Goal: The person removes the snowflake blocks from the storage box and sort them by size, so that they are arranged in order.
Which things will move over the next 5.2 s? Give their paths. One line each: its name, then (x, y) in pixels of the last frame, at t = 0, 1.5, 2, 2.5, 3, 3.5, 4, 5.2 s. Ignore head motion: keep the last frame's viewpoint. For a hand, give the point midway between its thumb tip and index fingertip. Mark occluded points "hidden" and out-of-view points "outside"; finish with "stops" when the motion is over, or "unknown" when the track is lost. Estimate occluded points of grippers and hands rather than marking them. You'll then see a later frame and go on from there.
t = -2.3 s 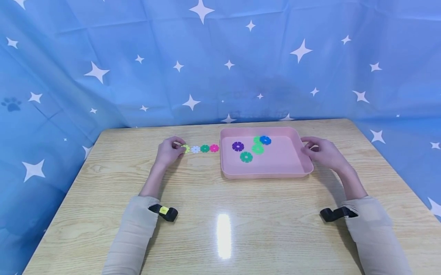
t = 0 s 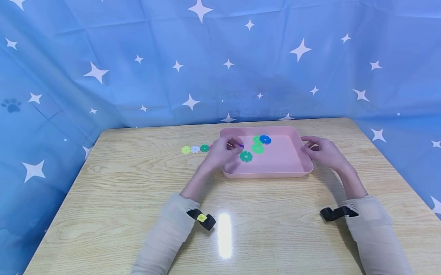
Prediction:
large dark green snowflake block: (246, 157) (248, 158) (241, 147) (217, 141) (195, 140) (176, 144) (171, 148) (176, 151)
left hand: (247, 147) (256, 155) (249, 144) (224, 138) (202, 136) (182, 141) (176, 145) (179, 148)

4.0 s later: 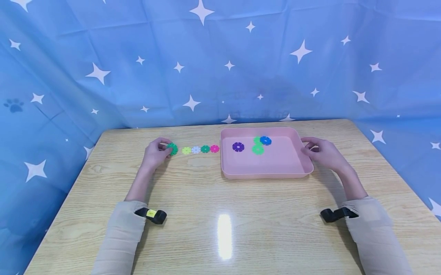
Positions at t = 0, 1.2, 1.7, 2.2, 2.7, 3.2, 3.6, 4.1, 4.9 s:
purple snowflake block: (238, 147) (238, 147) (238, 147) (238, 147) (238, 147) (238, 147) (239, 146) (244, 151) (248, 155)
left hand: (176, 146) (180, 148) (185, 143) (208, 141) (232, 141) (250, 144) (252, 143) (252, 150) (257, 152)

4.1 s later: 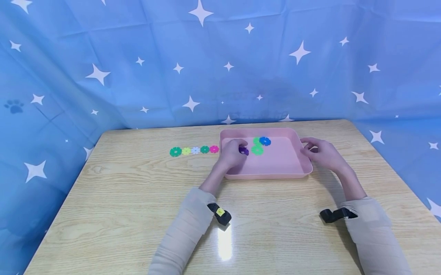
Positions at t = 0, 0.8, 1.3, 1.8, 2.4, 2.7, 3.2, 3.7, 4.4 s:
purple snowflake block: (243, 151) (248, 155) (238, 147) (217, 143) (187, 143) (174, 145) (163, 150) stops
left hand: (251, 150) (256, 152) (244, 144) (223, 140) (192, 141) (179, 143) (167, 147) stops

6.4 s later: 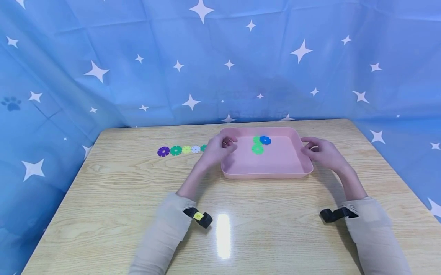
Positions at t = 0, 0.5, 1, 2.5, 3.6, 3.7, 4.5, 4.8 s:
light green snowflake block: (258, 149) (258, 149) (257, 151) (247, 145) (209, 137) (203, 137) (166, 142) (153, 144)
left hand: (241, 144) (259, 149) (264, 151) (253, 142) (214, 133) (208, 133) (170, 138) (158, 141)

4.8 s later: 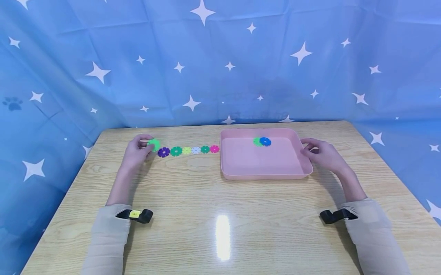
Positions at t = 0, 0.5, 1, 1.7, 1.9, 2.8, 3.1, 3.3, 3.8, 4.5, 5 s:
light green snowflake block: (154, 145) (149, 151) stops
left hand: (159, 142) (153, 148) (154, 149) (154, 149) (155, 146) (190, 143) (203, 143) (214, 142) (238, 142) (260, 148) (265, 143)

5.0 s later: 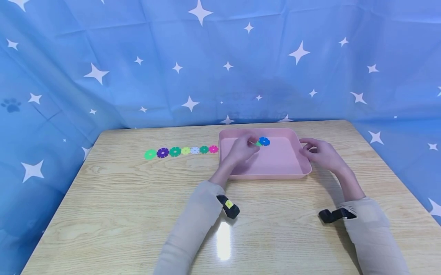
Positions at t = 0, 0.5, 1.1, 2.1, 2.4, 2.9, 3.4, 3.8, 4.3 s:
light green snowflake block: (258, 142) (257, 143) (251, 146) (241, 143) (232, 140) (210, 138) (181, 139) (159, 143) (137, 151)
left hand: (264, 143) (262, 143) (260, 147) (246, 139) (237, 136) (215, 134) (187, 135) (163, 140) (141, 146)

